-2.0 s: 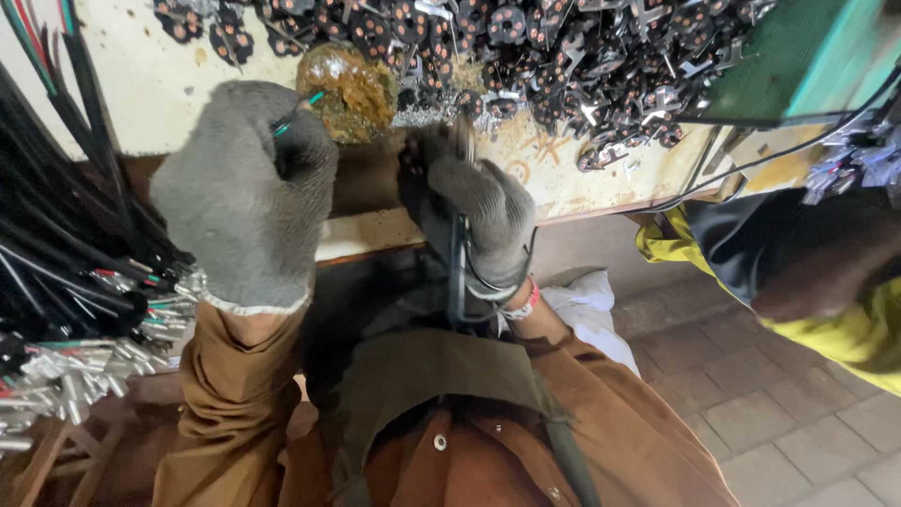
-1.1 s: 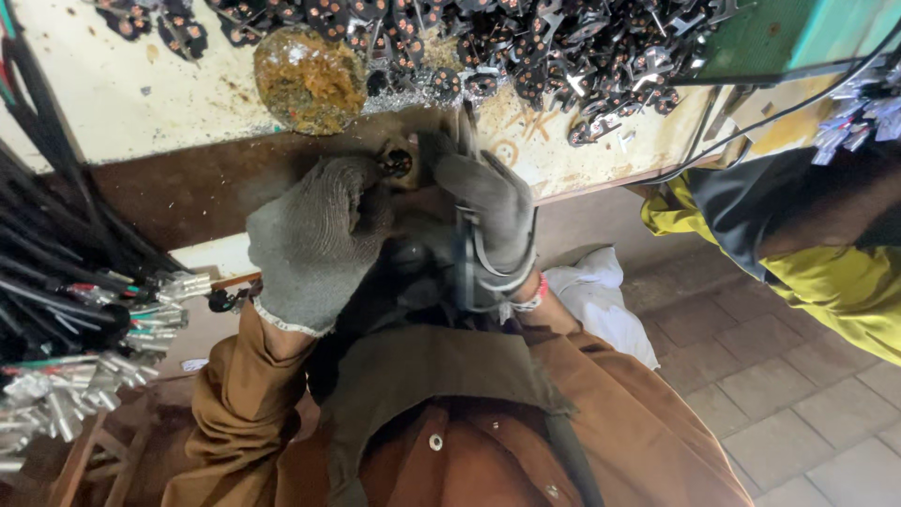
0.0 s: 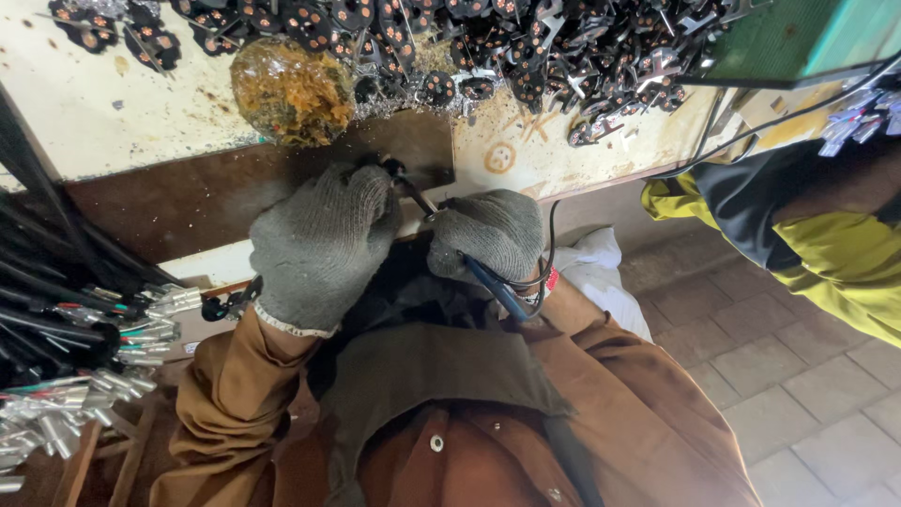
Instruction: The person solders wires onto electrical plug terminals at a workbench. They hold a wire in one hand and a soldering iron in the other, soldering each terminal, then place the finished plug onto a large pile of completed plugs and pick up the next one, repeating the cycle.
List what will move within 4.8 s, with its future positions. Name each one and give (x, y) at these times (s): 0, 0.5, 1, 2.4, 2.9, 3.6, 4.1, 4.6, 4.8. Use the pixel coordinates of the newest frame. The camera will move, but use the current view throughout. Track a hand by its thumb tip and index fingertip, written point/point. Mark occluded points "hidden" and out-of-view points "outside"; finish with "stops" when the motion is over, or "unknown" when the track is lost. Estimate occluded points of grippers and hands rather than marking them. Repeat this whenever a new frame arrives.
blue-handled soldering iron: (462, 255) (460, 246) (462, 252) (462, 250) (484, 249) (532, 269) (493, 211) (477, 204) (469, 215)
black cable with red and green wires: (310, 239) (310, 240) (311, 239) (308, 238) (309, 236) (296, 252) (308, 251) stops
round black plug terminal: (391, 169) (393, 166) (392, 166) (392, 166) (393, 165) (372, 191) (386, 186) stops
left hand: (388, 189)/(379, 192) (386, 189)/(384, 174) (381, 184)/(379, 184) (387, 187)/(383, 170) (387, 179)/(380, 176) (366, 199)/(362, 191) (378, 200)/(373, 198) (390, 210)/(375, 204) (405, 205)/(373, 208)
right hand: (449, 243)/(438, 225) (435, 244)/(441, 212) (435, 254)/(432, 235) (437, 250)/(442, 230) (451, 241)/(460, 225) (461, 224)/(468, 202) (456, 194)/(464, 176) (415, 199)/(432, 196) (410, 198)/(429, 199)

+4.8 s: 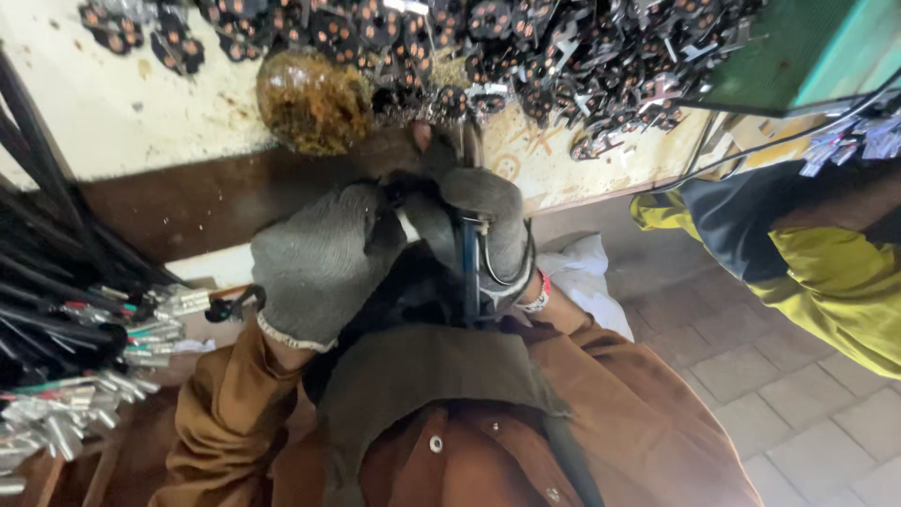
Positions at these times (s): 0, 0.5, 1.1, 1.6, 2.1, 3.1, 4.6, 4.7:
blue-handled soldering iron: (470, 223) (455, 246) (473, 234) (488, 220) (485, 229) (512, 225) (460, 223) (460, 224)
black cable with red and green wires: (315, 253) (301, 262) (316, 260) (324, 252) (323, 257) (227, 173) (325, 248) (327, 247)
round black plug terminal: (390, 189) (366, 206) (362, 179) (376, 184) (387, 191) (186, 51) (401, 174) (403, 172)
left hand: (411, 212)/(380, 214) (347, 227)/(342, 221) (371, 237)/(371, 218) (375, 236)/(371, 226) (384, 253)/(389, 237) (256, 160)/(249, 152) (385, 206)/(385, 195) (391, 204)/(392, 191)
right hand: (413, 204)/(431, 206) (401, 258)/(423, 217) (394, 236)/(405, 221) (412, 217)/(426, 207) (405, 238)/(419, 224) (443, 196)/(442, 174) (414, 222)/(441, 186) (410, 222)/(433, 181)

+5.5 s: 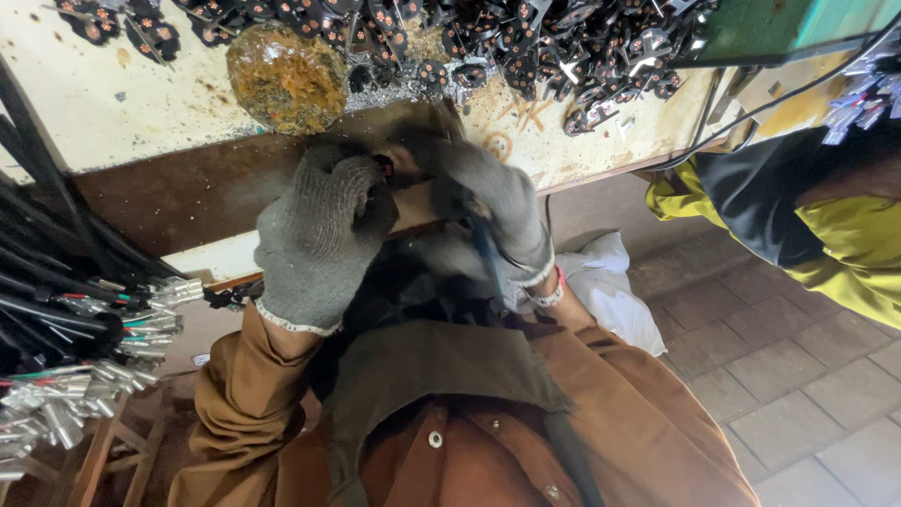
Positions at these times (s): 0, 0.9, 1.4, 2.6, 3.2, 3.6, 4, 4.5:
blue-handled soldering iron: (476, 223) (460, 253) (457, 255) (506, 214) (477, 206) (454, 191) (420, 219) (512, 251)
black cable with red and green wires: (318, 237) (319, 238) (317, 239) (272, 237) (269, 236) (273, 234) (270, 238) (329, 239)
round black plug terminal: (383, 165) (382, 171) (380, 170) (332, 175) (332, 171) (332, 168) (331, 170) (394, 174)
round black plug terminal: hidden hidden hidden hidden (407, 145) (407, 133) (393, 123) (392, 121)
left hand: (381, 189)/(377, 169) (391, 215)/(383, 188) (388, 206)/(387, 175) (332, 197)/(321, 180) (337, 198)/(326, 179) (331, 191)/(327, 173) (340, 189)/(323, 170) (390, 190)/(386, 185)
right hand: (424, 245)/(438, 172) (434, 249)/(437, 238) (436, 251)/(433, 241) (432, 204)/(440, 196) (415, 166)/(442, 183) (416, 171)/(437, 148) (402, 194)/(384, 153) (456, 219)/(462, 206)

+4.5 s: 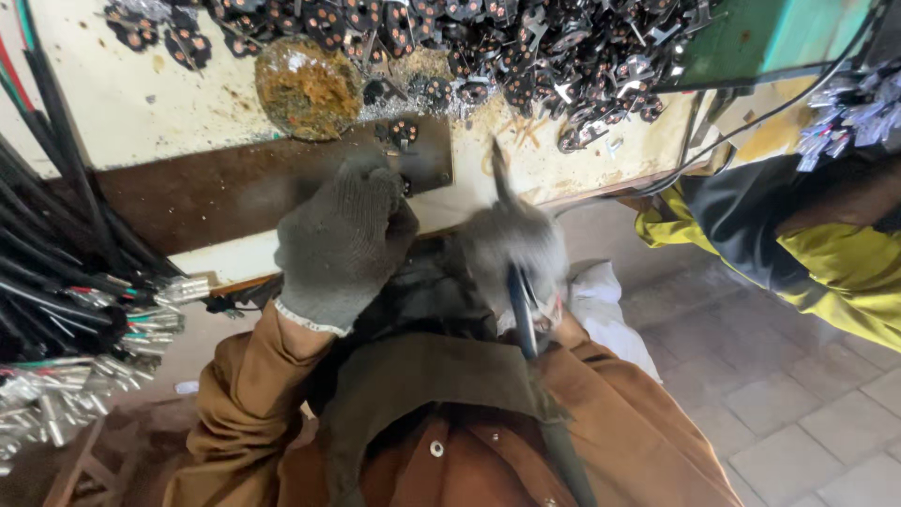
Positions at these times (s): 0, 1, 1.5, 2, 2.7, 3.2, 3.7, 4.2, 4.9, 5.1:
blue-handled soldering iron: (512, 256) (479, 203) (507, 181) (501, 185) (557, 212) (511, 229) (492, 232) (444, 264) (476, 230) (476, 230)
black cable with red and green wires: (335, 245) (313, 256) hidden hidden hidden hidden hidden hidden hidden hidden
black cable with red and green wires: hidden hidden hidden hidden (434, 256) (402, 299) (403, 286) (349, 284) (336, 265) (329, 261)
left hand: (395, 200)/(391, 194) (346, 243)/(312, 205) (506, 240)/(487, 140) (59, 158)/(9, 132) (388, 294)/(394, 289) (332, 292)/(327, 302) (308, 306)/(309, 304) (382, 276)/(366, 266) (369, 251)/(364, 237) (367, 249)/(360, 234)
right hand: (458, 226)/(464, 213) (424, 178)/(461, 160) (489, 183)/(502, 155) (450, 166)/(453, 139) (517, 214)/(473, 193) (476, 222)/(453, 234) (441, 226)/(420, 236) (397, 250)/(385, 233) (397, 240)/(419, 209) (390, 242)/(411, 216)

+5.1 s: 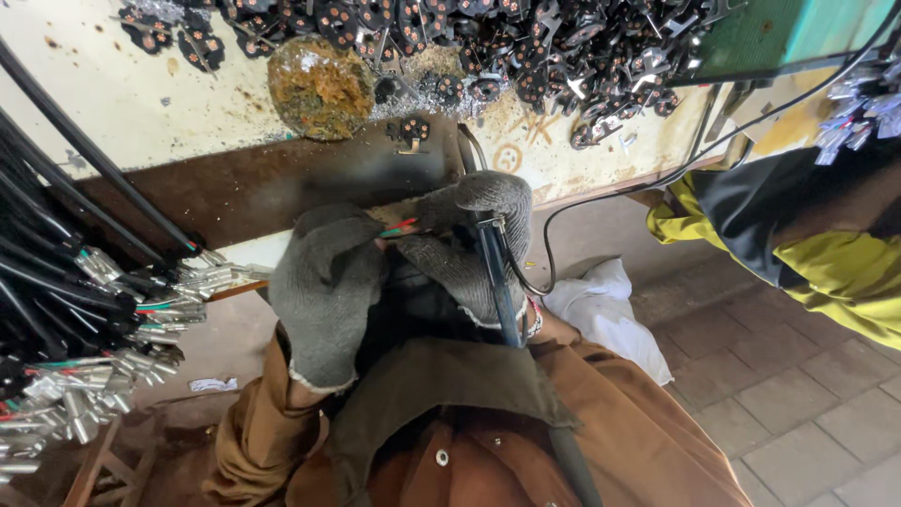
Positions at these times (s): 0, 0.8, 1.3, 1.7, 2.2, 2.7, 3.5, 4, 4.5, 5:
blue-handled soldering iron: (487, 228) (483, 246) (502, 227) (498, 244) (503, 224) (505, 208) (482, 245) (462, 253) (463, 252) (478, 240)
black cable with red and green wires: (341, 261) (350, 271) (358, 284) (370, 278) (352, 254) (264, 246) (317, 245) stops
left hand: (377, 248)/(371, 234) (383, 256)/(373, 238) (410, 267)/(405, 258) (414, 254)/(406, 242) (387, 230)/(382, 217) (313, 174)/(295, 170) (380, 192)/(377, 178) (389, 190)/(382, 189) (405, 200)/(388, 191) (390, 198)/(384, 188)
right hand: (401, 241)/(421, 215) (399, 242)/(406, 223) (430, 250)/(434, 230) (422, 245)/(433, 233) (439, 203)/(441, 191) (446, 190)/(466, 153) (455, 235)/(460, 215) (444, 263)/(444, 244) (442, 259)/(442, 229) (439, 245)/(446, 213)

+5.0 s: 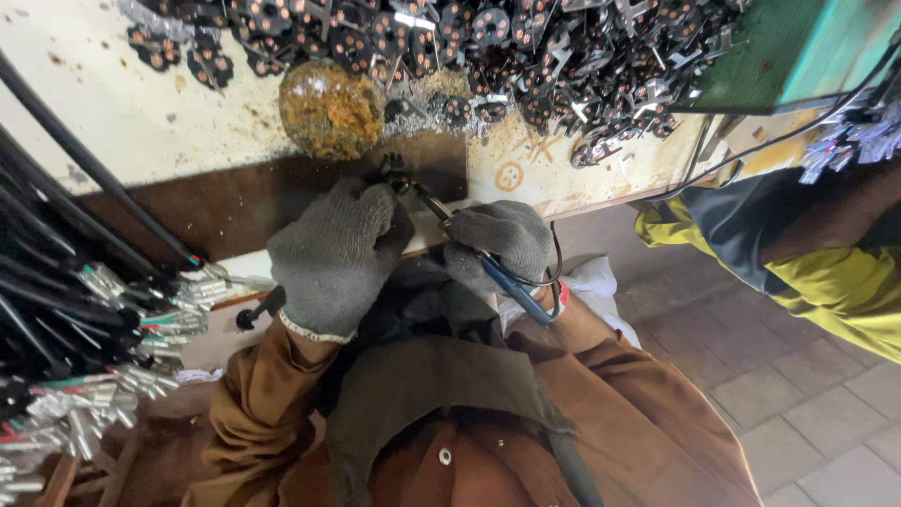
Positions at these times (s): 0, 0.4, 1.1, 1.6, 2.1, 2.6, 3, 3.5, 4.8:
blue-handled soldering iron: (477, 252) (471, 256) (472, 251) (511, 257) (524, 265) (464, 223) (465, 262) (496, 241) (500, 242)
round black plug terminal: (398, 182) (398, 182) (398, 182) (379, 203) (398, 203) (406, 201) (385, 215) (387, 195) (401, 214)
black cable with red and green wires: (317, 258) (315, 258) (314, 259) (298, 266) (315, 265) (313, 265) (328, 272) (339, 267) (347, 276)
left hand: (392, 211)/(387, 202) (405, 219)/(388, 214) (406, 215)/(388, 216) (372, 229)/(361, 232) (394, 224)/(383, 225) (406, 235)/(386, 217) (377, 238)/(374, 231) (385, 244)/(385, 235) (402, 256)/(399, 251)
right hand: (439, 256)/(446, 225) (442, 254)/(439, 243) (443, 240)/(456, 240) (471, 244)/(473, 234) (472, 241)/(472, 235) (420, 224)/(428, 186) (413, 252)/(429, 234) (402, 243)/(428, 233) (419, 244)/(438, 229)

